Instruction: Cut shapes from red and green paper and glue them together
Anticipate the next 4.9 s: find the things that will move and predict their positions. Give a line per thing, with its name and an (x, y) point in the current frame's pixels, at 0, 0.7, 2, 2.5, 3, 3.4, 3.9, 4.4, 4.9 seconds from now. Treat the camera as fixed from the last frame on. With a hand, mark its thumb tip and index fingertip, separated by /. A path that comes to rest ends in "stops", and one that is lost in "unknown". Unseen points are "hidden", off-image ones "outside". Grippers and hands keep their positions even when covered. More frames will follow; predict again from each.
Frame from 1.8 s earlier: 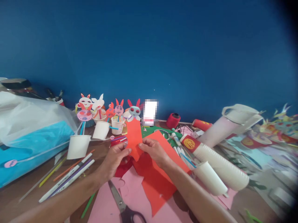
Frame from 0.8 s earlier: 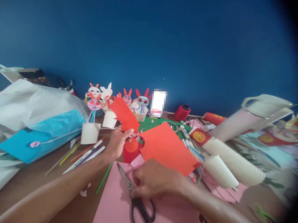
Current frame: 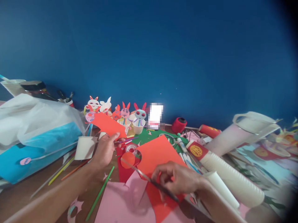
small red paper piece: (109, 125) (119, 134) (123, 150) stops
black-handled scissors: (157, 185) hidden (146, 169) stops
left hand: (122, 134)/(120, 134) (133, 143)/(132, 149) (140, 154)/(142, 167) (140, 153)/(142, 167) (141, 154)/(144, 170) (140, 154)/(143, 165) (140, 155)/(143, 162) stops

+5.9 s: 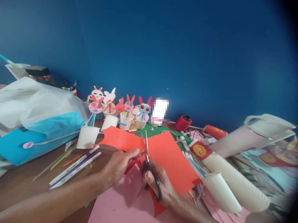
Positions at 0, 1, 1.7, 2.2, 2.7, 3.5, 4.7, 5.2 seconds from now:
small red paper piece: hidden (123, 140) (124, 139) (125, 137) (127, 135) (132, 135) (130, 134) (132, 133)
right hand: (146, 172)/(143, 173) (147, 172)/(144, 174) (147, 172)/(145, 175) (147, 173)/(144, 175) (146, 174)/(145, 175) (146, 174)/(146, 175) (144, 179)/(144, 176) (145, 179)/(143, 176)

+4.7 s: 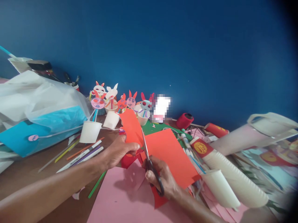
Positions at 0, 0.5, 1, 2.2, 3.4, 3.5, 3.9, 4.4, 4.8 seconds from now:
small red paper piece: (133, 129) (134, 128) (136, 129) (137, 128) (138, 128) stops
left hand: (140, 145)/(137, 147) (141, 146)/(140, 145) (140, 147)/(140, 143) (141, 148)/(142, 144) (144, 147)/(144, 149) (144, 146)/(143, 148) (145, 148)/(143, 152) (142, 151)/(140, 154) (143, 150)/(141, 152)

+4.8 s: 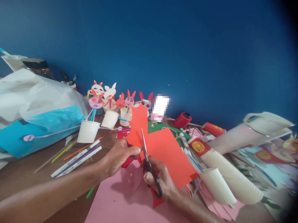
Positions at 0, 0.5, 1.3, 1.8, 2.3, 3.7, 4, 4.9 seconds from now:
small red paper piece: (138, 126) (140, 127) (141, 130) (147, 127) (149, 127) (153, 134) (155, 135) (159, 137)
left hand: (141, 149)/(140, 151) (140, 149)/(138, 150) (137, 153)/(138, 152) (140, 148)/(140, 149) (139, 148)/(139, 150) (138, 153)/(138, 154) unknown

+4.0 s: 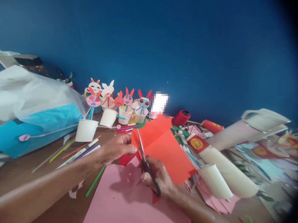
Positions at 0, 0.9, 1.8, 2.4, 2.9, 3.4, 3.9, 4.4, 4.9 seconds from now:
small red paper piece: (153, 133) (157, 134) (160, 139) (159, 146) (161, 144) (159, 149) (160, 156) stops

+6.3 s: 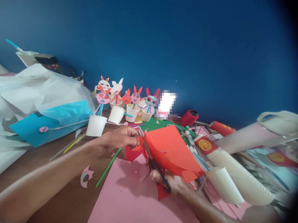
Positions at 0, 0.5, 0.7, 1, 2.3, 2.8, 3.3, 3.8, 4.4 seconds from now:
small red paper piece: (169, 159) (173, 154) (172, 155) (148, 145) (159, 144) (163, 142) (161, 146) (160, 147) (157, 148)
black-handled scissors: (151, 159) (154, 155) (155, 154) (146, 165) (157, 158) (157, 156) (156, 156) (155, 156) (154, 157)
left hand: (139, 144)/(137, 147) (146, 138)/(145, 143) (147, 137)/(143, 142) (136, 128)/(133, 132) (142, 136)/(143, 136) (147, 145)/(147, 146) (147, 144)/(148, 145) (146, 144)/(147, 146) (145, 146)/(147, 147)

